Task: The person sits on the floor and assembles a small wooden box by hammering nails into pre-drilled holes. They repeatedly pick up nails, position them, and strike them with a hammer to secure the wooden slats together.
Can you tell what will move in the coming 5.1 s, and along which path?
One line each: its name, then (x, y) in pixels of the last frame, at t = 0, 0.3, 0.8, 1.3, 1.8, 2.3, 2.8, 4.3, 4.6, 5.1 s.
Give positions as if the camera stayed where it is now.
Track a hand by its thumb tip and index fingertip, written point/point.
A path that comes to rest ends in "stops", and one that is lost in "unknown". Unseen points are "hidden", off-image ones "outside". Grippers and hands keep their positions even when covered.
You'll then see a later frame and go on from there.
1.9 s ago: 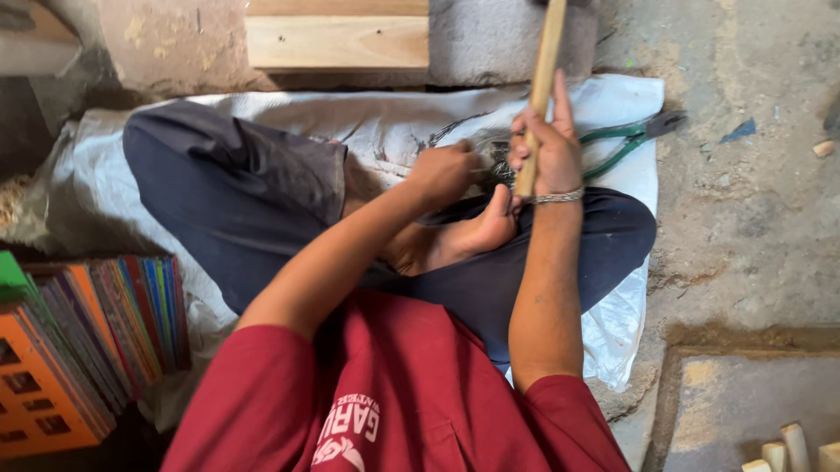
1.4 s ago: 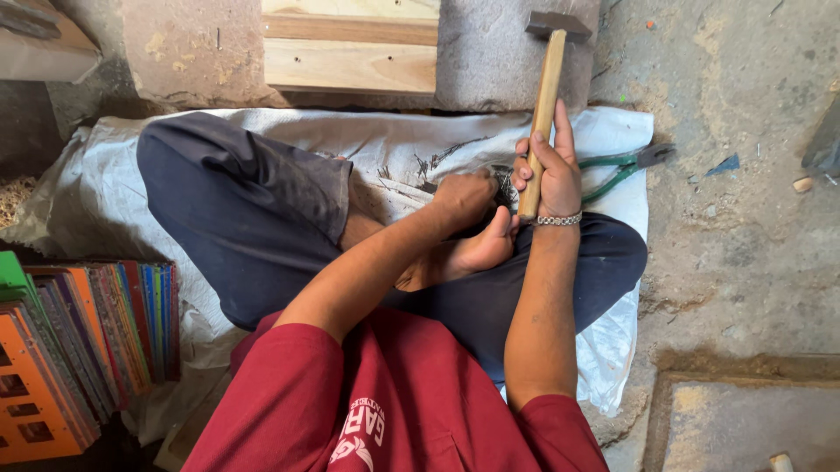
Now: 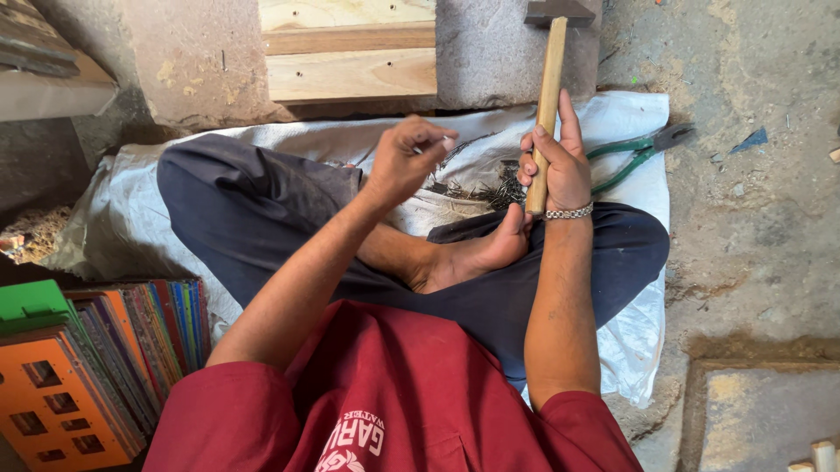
wooden-handled hammer: (549, 94) (549, 92) (549, 89) (547, 88) (541, 80) (467, 61) (477, 50) (548, 89) (549, 88) (549, 156)
small metal nail: (430, 144) hidden hidden hidden hidden (428, 23) (428, 23) hidden hidden hidden
left hand: (449, 142)/(452, 139) (422, 85)/(425, 79) (428, 19)/(430, 10) (431, 17)/(432, 9) (433, 21)/(434, 14) (436, 31)/outside (436, 28)/outside (448, 98)/(446, 81) (480, 210)/(480, 199) (477, 202)/(476, 200)
right hand: (541, 130)/(563, 90) (540, 127)/(563, 88) (539, 126)/(561, 88) (543, 126)/(553, 92) (525, 131)/(550, 94) (472, 141)/(490, 92) (477, 135)/(494, 86) (531, 139)/(562, 98) (537, 135)/(560, 95) (546, 196)/(560, 155)

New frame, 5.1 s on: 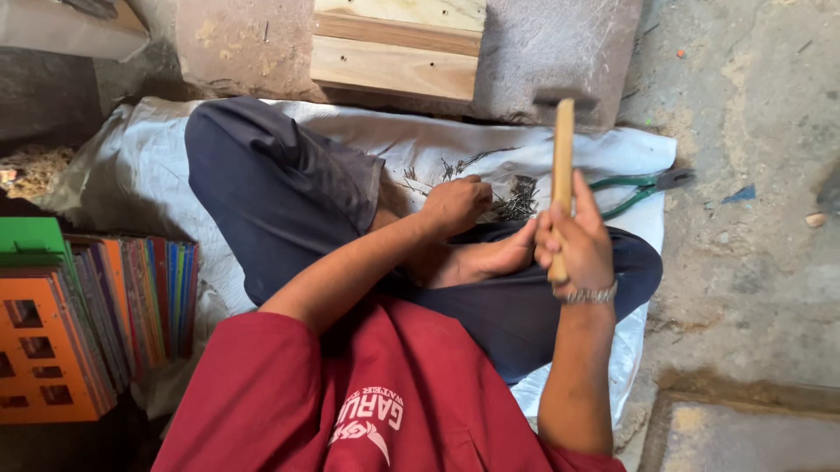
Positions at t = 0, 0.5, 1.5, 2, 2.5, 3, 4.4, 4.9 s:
wooden-handled hammer: (562, 170) (483, 147) (559, 104) (562, 103) (544, 100) (504, 64) (526, 75) (510, 85)
left hand: (483, 208)/(483, 206) (474, 179)/(468, 177) (454, 18)/(456, 13) (458, 23)/(457, 19) (459, 32)/(459, 24) (461, 38)/outside (444, 33)/outside (446, 5)/outside
right hand: (556, 206)/(570, 171) (479, 182)/(493, 145) (547, 143)/(563, 112) (549, 136)/(564, 107) (527, 142)/(561, 102) (495, 129)/(517, 78) (496, 143)/(534, 101) (497, 141)/(526, 95)

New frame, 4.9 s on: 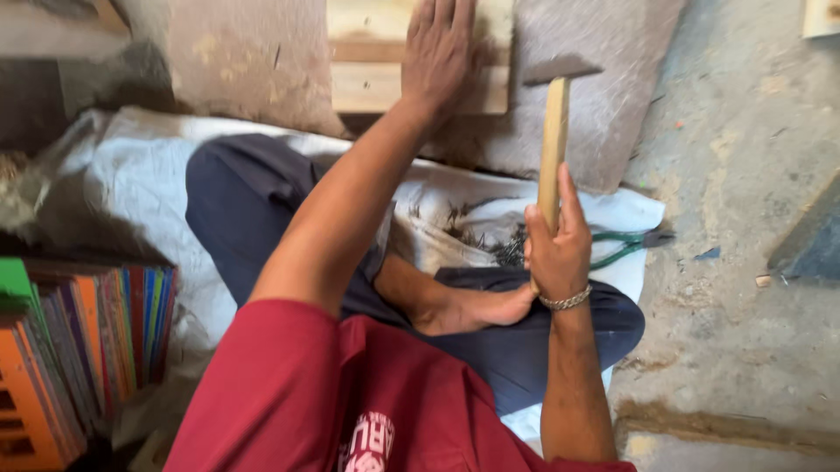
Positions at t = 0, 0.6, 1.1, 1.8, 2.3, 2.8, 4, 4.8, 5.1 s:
wooden-handled hammer: (551, 160) (613, 95) (543, 146) (723, 187) (557, 228) (570, 229) (561, 184) (553, 217) (561, 233)
small slatted wooden box: (420, 55) (420, 55) (420, 55) (420, 55) (420, 55) (432, 63) (525, 92) (521, 80) outside
left hand: (488, 50)/(475, 3) (487, 39)/outside (488, 37)/outside (486, 35)/outside (488, 28)/outside (429, 97)/outside (456, 102)/(453, 78) (474, 115)/(453, 64) (442, 38)/(434, 39)
right hand: (530, 216)/(564, 172) (575, 183)/(616, 139) (543, 200)/(565, 163) (638, 214)/(713, 186) (529, 277)/(563, 249) (531, 275)/(568, 250) (524, 239)/(553, 217) (514, 275)/(560, 245) (519, 279)/(563, 254)

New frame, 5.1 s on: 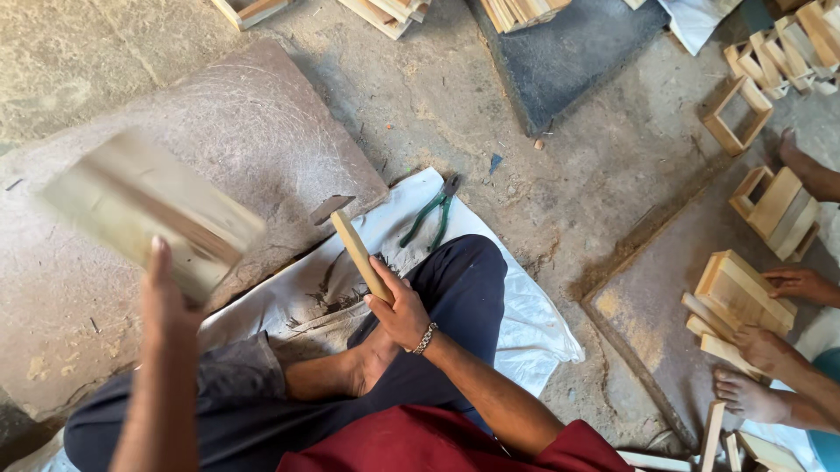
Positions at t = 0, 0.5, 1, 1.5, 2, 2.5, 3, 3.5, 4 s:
wooden-handled hammer: (357, 252) (363, 253) (359, 247) (342, 244) (318, 246) (238, 217) (278, 232) (324, 260) (291, 254)
small slatted wooden box: (155, 214) (184, 277) (208, 292) (166, 282) (151, 238) (148, 247) (156, 251) (139, 240) (133, 217)
left hand: (161, 245)/(176, 245) (230, 277)/(180, 245) (230, 304)/(171, 262) (190, 278)/(149, 258) (200, 229)/(160, 212) (194, 232)/(153, 217) (169, 262)/(132, 223) (126, 266)/(82, 248) (155, 194)/(116, 169)
right hand: (368, 300)/(375, 259) (371, 299)/(379, 261) (375, 295)/(379, 259) (347, 288)/(355, 246) (330, 285)/(329, 245) (276, 258)/(253, 217) (303, 264)/(297, 221) (337, 304)/(332, 261) (313, 294)/(305, 251)

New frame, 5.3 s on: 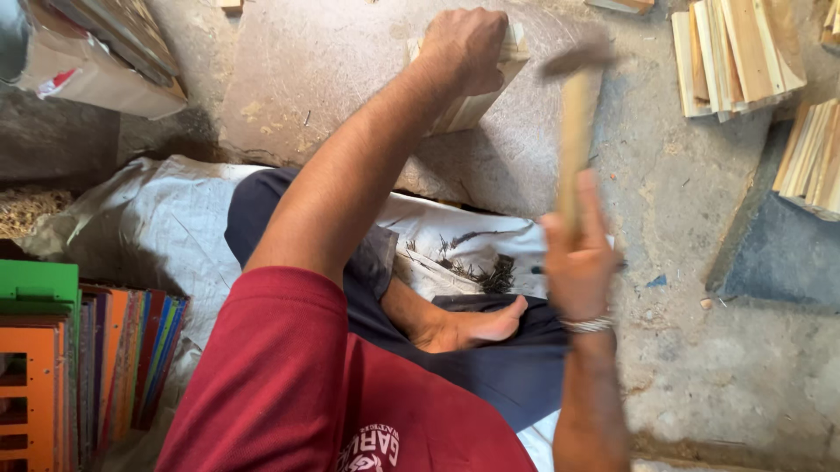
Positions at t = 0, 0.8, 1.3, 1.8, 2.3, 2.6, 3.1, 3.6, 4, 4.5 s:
wooden-handled hammer: (574, 151) (597, 125) (562, 153) (535, 265) (559, 217) (558, 202) (542, 205) (526, 213) (519, 204) (537, 205)
small slatted wooden box: (466, 81) (463, 84) (470, 85) (446, 114) (414, 129) (417, 126) (404, 148) stops
left hand: (488, 67)/(488, 39) (488, 73)/(485, 41) (487, 70)/(487, 39) (425, 54)/(419, 68) (458, 119)/(443, 82) (467, 100)/(450, 89) (442, 102)/(446, 76) (458, 297)/(462, 289) (466, 289)/(467, 287) (467, 284)/(475, 278)
right hand: (550, 220)/(590, 180) (571, 195)/(615, 144) (539, 209)/(572, 164) (514, 289)/(540, 259) (541, 243)/(558, 217) (535, 226)/(550, 205) (518, 227)/(543, 210) (503, 246)/(539, 232) (496, 245)/(529, 237) (508, 246)/(537, 238)

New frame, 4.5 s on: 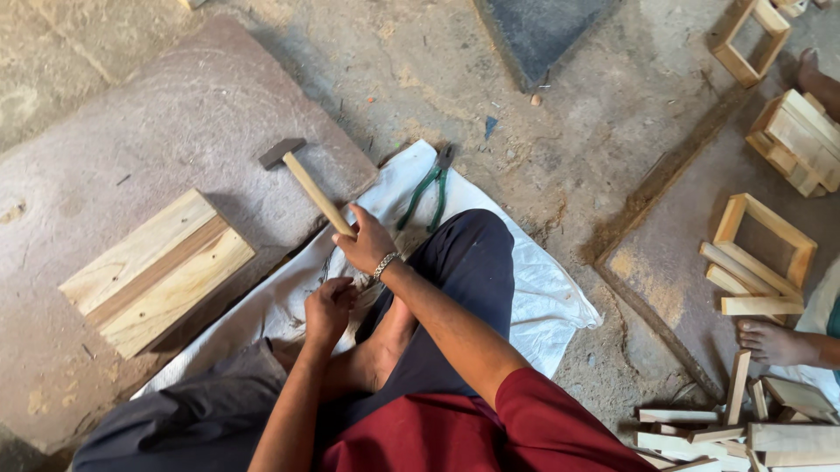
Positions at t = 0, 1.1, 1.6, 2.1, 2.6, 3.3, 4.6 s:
wooden-handled hammer: (315, 191) (329, 205) (314, 207) (273, 203) (273, 203) (276, 226) (191, 250)
left hand: (348, 291)/(349, 280) (300, 288)/(298, 292) (147, 254)/(155, 244) (164, 236)/(155, 229) (162, 235)/(156, 229) (176, 236)/(160, 225) (164, 249)/(100, 231)
right hand: (336, 239)/(353, 205) (344, 252)/(360, 219) (331, 247)/(343, 212) (202, 215)/(188, 204) (243, 226)/(233, 205) (306, 259)/(306, 220) (262, 275)/(239, 242)

